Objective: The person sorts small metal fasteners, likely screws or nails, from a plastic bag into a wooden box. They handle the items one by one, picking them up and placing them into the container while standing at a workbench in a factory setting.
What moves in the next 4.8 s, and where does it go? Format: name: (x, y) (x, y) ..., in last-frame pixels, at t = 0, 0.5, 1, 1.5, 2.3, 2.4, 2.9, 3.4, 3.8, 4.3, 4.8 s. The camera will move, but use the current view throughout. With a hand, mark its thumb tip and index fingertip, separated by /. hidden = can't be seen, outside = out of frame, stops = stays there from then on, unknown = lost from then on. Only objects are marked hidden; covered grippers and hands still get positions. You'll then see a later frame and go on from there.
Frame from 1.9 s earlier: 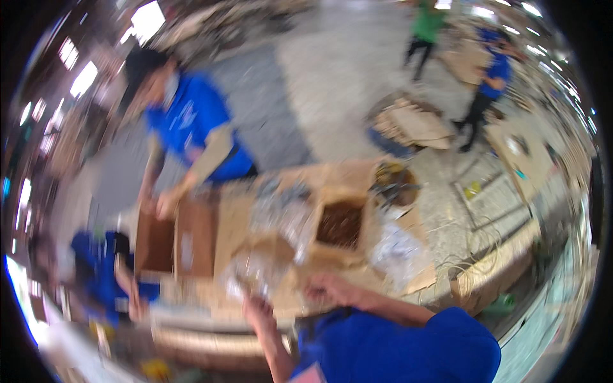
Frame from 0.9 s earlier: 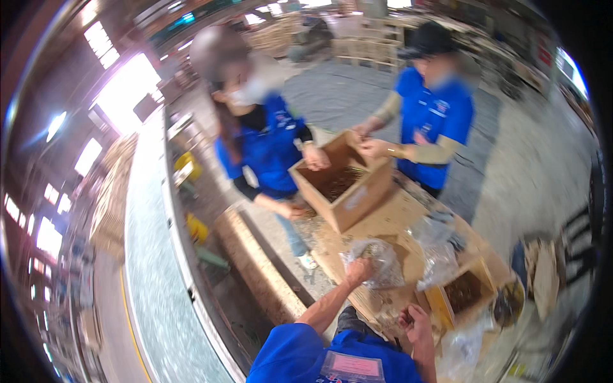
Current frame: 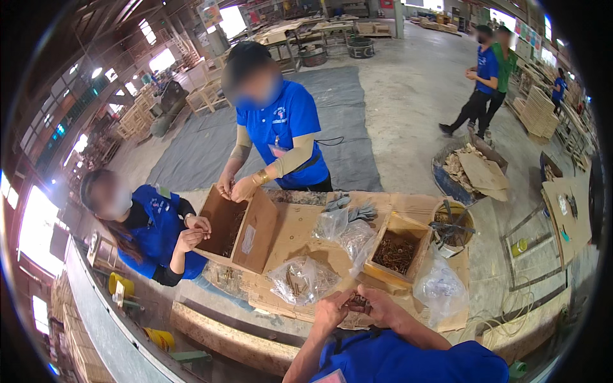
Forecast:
handful of small metal washers: (361, 303) (345, 298) (348, 302) (350, 305) (361, 302) (356, 303) (341, 304) (337, 303) (334, 303) (348, 303) (348, 301)
bunch of brass screws: (348, 303) (337, 294) (293, 287) (303, 281) (313, 291) (315, 293) (323, 302) (311, 301) (302, 300) (310, 301) (318, 302)
left hand: (346, 301)/(352, 291) (333, 291)/(340, 288) (288, 285)/(289, 290) (310, 278)/(306, 282) (304, 286)/(299, 287) (292, 290)/(291, 292) (331, 295)/(332, 292) (318, 299)/(320, 293) (298, 288)/(301, 291) (302, 272)/(301, 276) (311, 292)/(309, 298)
right hand: (360, 290)/(351, 292) (349, 293)/(340, 291) (347, 295)/(340, 294) (352, 294)/(346, 296) (356, 291)/(349, 293) (352, 292)/(346, 294) (336, 292)/(330, 297) (339, 295)/(332, 298) (332, 294)/(327, 292) (344, 291)/(337, 290) (346, 289)/(340, 295)

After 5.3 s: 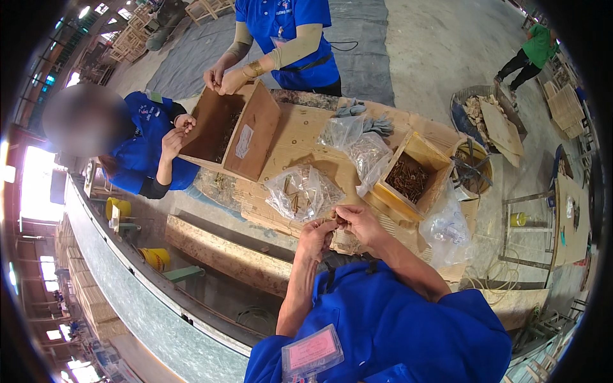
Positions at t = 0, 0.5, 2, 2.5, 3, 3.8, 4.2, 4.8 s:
clear plastic bag of screws: (302, 192) (302, 192) (302, 192) (302, 192) (302, 192) (302, 192) (302, 192) (318, 194)
handful of small metal washers: (343, 222) (346, 222) (328, 200) (336, 207) (344, 199) (342, 190) (347, 208) (368, 226)
bunch of brass screws: (329, 224) (327, 218) (294, 191) (239, 162) (194, 117) hidden hidden hidden
left hand: (334, 221)/(334, 226) (336, 217)/(336, 222) (308, 187)/(314, 185) (247, 145)/(258, 151) (193, 101)/(204, 111) (238, 131)/(231, 130) (299, 178)/(303, 179) (334, 207)/(330, 192)
right hand: (341, 206)/(333, 213) (342, 209)/(336, 210) (319, 190)/(316, 196) (332, 190)/(326, 194) (342, 183)/(335, 185) (340, 176)/(333, 173) (347, 194)/(338, 193) (369, 212)/(360, 212)

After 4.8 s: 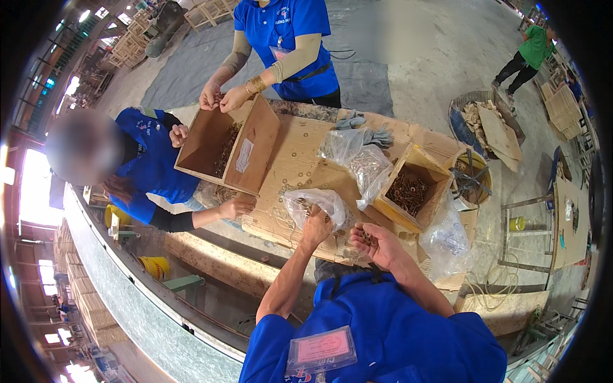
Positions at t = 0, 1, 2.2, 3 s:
handful of small metal washers: (367, 239) (356, 234) (343, 232) (352, 225)
few brass screws: (310, 208) (309, 218) (330, 229) (333, 230)
left hand: (333, 220)/(329, 206) (313, 220)/(311, 220) (335, 234)/(332, 220) (335, 227)/(334, 221)
right hand: (368, 226)/(359, 226) (354, 223)/(346, 221) (339, 222)/(333, 221) (350, 212)/(346, 212)

